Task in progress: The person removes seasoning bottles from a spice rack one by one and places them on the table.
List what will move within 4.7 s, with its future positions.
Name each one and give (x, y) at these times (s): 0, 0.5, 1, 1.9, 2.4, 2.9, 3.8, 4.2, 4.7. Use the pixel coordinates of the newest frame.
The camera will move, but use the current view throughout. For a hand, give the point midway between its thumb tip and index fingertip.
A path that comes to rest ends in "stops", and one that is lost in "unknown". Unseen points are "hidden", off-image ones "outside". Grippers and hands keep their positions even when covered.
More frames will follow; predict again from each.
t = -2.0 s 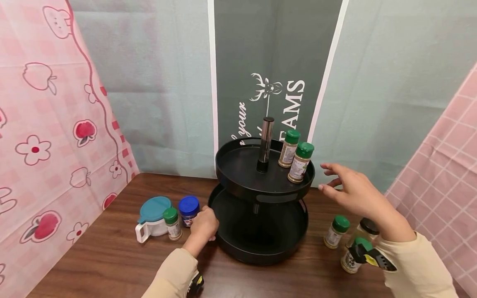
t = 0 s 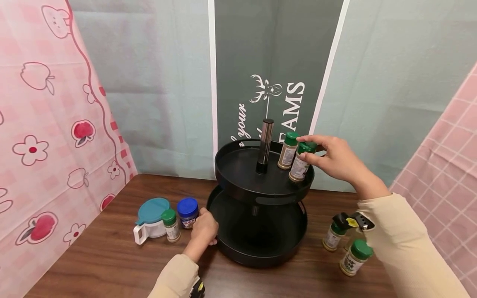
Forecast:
green-capped seasoning bottle: (301, 162) (307, 157) (319, 156) (335, 178) (331, 191) (325, 201) (321, 215) stops
right hand: (304, 148) (311, 141) (324, 141) (337, 166) (336, 182) (332, 196) (329, 208) stops

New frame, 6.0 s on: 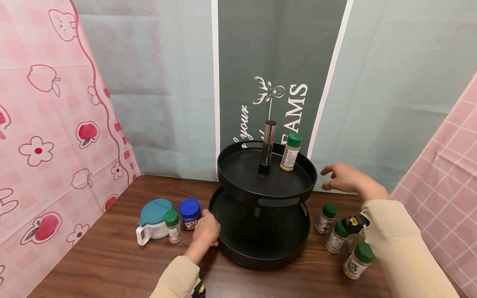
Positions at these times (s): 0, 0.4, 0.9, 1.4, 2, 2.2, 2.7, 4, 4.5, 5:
green-capped seasoning bottle: (291, 152) (291, 152) (291, 152) (291, 152) (294, 155) (295, 155) (298, 153) (308, 150) (325, 150) (333, 159)
right hand: (327, 183) (323, 169) (316, 152) (300, 138) (297, 143) (296, 143) (298, 141) (310, 134) (329, 134) (337, 145)

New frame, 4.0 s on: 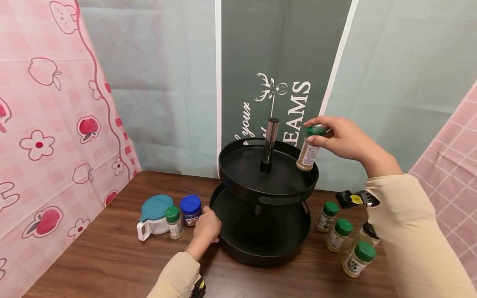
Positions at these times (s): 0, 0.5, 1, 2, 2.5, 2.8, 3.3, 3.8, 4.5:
green-capped seasoning bottle: (310, 148) (328, 149) (335, 158) (337, 197) (338, 210) (337, 219) (333, 233) (330, 249) (331, 254)
right hand: (313, 132) (332, 133) (339, 143) (341, 187) (344, 204) (343, 214) (339, 229) (337, 245) (337, 253)

